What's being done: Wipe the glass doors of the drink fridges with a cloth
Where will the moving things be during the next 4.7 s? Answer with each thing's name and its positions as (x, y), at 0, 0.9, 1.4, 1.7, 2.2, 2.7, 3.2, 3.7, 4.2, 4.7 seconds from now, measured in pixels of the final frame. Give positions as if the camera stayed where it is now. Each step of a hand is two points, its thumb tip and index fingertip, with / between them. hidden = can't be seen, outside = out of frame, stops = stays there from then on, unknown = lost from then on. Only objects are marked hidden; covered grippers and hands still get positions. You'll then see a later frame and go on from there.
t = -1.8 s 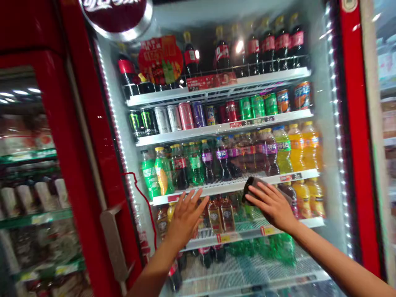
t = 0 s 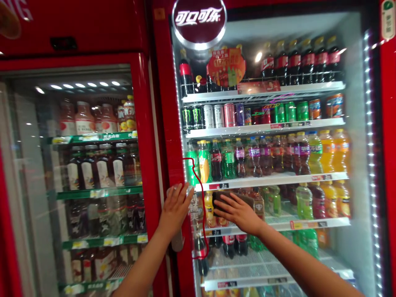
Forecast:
dark folded cloth: (230, 202) (204, 164) (202, 213) (187, 200) (192, 242) (190, 239) (196, 198) (204, 217) (202, 203) (211, 209)
left hand: (187, 205)/(195, 189) (187, 210)/(180, 186) (172, 225)/(168, 196) (170, 221)/(164, 193) (173, 253)/(179, 240) (170, 245)/(178, 234) (181, 252)/(186, 230) (181, 252)/(185, 233) (182, 245)/(181, 226) (189, 239)/(189, 220)
right hand: (227, 214)/(213, 211) (196, 174)/(183, 165) (200, 223)/(187, 217) (178, 208)/(167, 200) (183, 253)/(174, 248) (181, 248)/(172, 241) (193, 211)/(188, 198) (199, 226)/(188, 217) (203, 214)/(192, 202) (216, 223)/(206, 211)

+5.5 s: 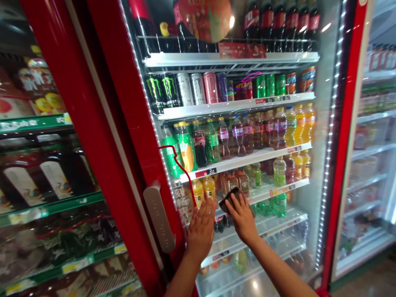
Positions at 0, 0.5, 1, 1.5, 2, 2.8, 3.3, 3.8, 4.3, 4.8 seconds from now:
dark folded cloth: (231, 200) (251, 191) (263, 180) (279, 178) (288, 175) (316, 176) (328, 176) (333, 181) (331, 182) (325, 177)
left hand: (213, 222)/(217, 205) (231, 214)/(233, 197) (248, 207)/(253, 192) (260, 205)/(269, 191) (271, 203)/(280, 189) (292, 192)/(303, 178) (293, 191)/(306, 174) (295, 189)/(306, 174) (293, 190)/(305, 174) (291, 201)/(301, 186)
right hand: (237, 212)/(227, 201) (255, 205)/(247, 192) (268, 193)/(262, 181) (280, 190)/(277, 177) (290, 187)/(285, 173) (315, 182)/(320, 165) (325, 178)/(332, 162) (332, 178)/(342, 167) (327, 180)/(340, 172) (321, 183)/(328, 170)

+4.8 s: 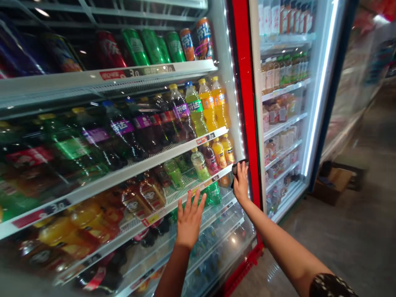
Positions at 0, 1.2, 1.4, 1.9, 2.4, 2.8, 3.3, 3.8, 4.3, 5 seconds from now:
dark folded cloth: (238, 172) (198, 210) (202, 200) (185, 214) (164, 230) (144, 255) (108, 275) outside outside outside
left hand: (200, 213)/(206, 196) (158, 247)/(159, 225) (142, 260)/(142, 237) (104, 296)/(108, 265) outside/(90, 283) outside/(68, 296) outside outside outside outside
right hand: (236, 179)/(239, 165) (203, 222)/(187, 215) (208, 214)/(195, 203) (189, 226)/(173, 215) (171, 240)/(148, 234) (149, 267)/(119, 270) (109, 291)/(75, 295) outside outside outside

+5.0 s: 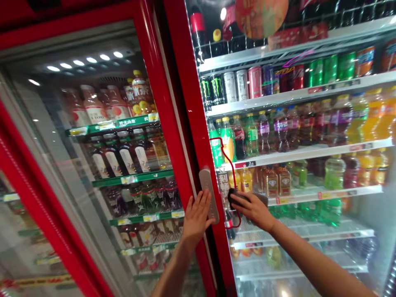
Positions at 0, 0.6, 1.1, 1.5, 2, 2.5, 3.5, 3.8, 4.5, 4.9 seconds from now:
dark folded cloth: (244, 198) (212, 179) (220, 209) (226, 223) (232, 205) (231, 219) (237, 214) (239, 224) (248, 211) (257, 212)
left hand: (217, 218)/(210, 195) (203, 192)/(205, 177) (208, 221)/(216, 211) (212, 238)/(220, 227) (209, 237)/(217, 222) (211, 237)/(219, 224) (212, 238)/(220, 223) (213, 239)/(220, 223) (215, 235)/(221, 219) (228, 240)/(237, 228)
right hand: (240, 208)/(230, 206) (209, 190)/(205, 178) (218, 220)/(214, 212) (225, 235)/(219, 227) (232, 217)/(224, 208) (232, 226)/(225, 221) (237, 225)/(229, 218) (237, 234)/(226, 223) (247, 225)/(241, 211) (257, 227)/(250, 213)

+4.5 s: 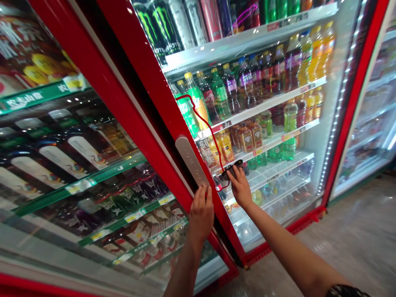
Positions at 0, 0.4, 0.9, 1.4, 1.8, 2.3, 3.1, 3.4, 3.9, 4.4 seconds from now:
dark folded cloth: (232, 171) (240, 169) (261, 164) (270, 164) (278, 153) (291, 144) (289, 138) (300, 141) (305, 138) (314, 128)
left hand: (208, 203)/(210, 187) (221, 202)/(227, 188) (226, 194)/(233, 180) (237, 188)/(243, 175) (245, 183)/(252, 170) (261, 175)/(268, 162) (266, 175)/(269, 160) (264, 170)/(268, 159) (283, 166)/(290, 153) (301, 143)/(310, 138)
right hand: (234, 183)/(226, 172) (242, 182)/(234, 172) (258, 175)/(259, 161) (266, 174)/(266, 159) (276, 164)/(275, 149) (290, 158)/(288, 145) (298, 148)/(288, 140) (308, 151)/(298, 141) (315, 148)/(305, 138) (321, 141)/(316, 127)

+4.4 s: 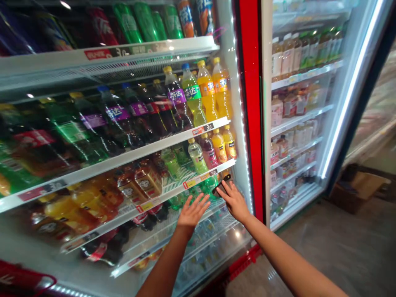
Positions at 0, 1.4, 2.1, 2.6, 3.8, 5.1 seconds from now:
dark folded cloth: (222, 186) (254, 181) (245, 186) (236, 187) (213, 213) (170, 244)
left hand: (199, 210)/(211, 203) (196, 208)/(213, 202) (197, 208)/(211, 202) (200, 208)/(212, 203) (161, 255)/(169, 245) (161, 290)/(159, 283)
right hand: (232, 201)/(218, 189) (253, 186)/(255, 171) (240, 194)/(246, 181) (236, 202)/(233, 186) (216, 220)/(205, 215) (177, 247)/(163, 254)

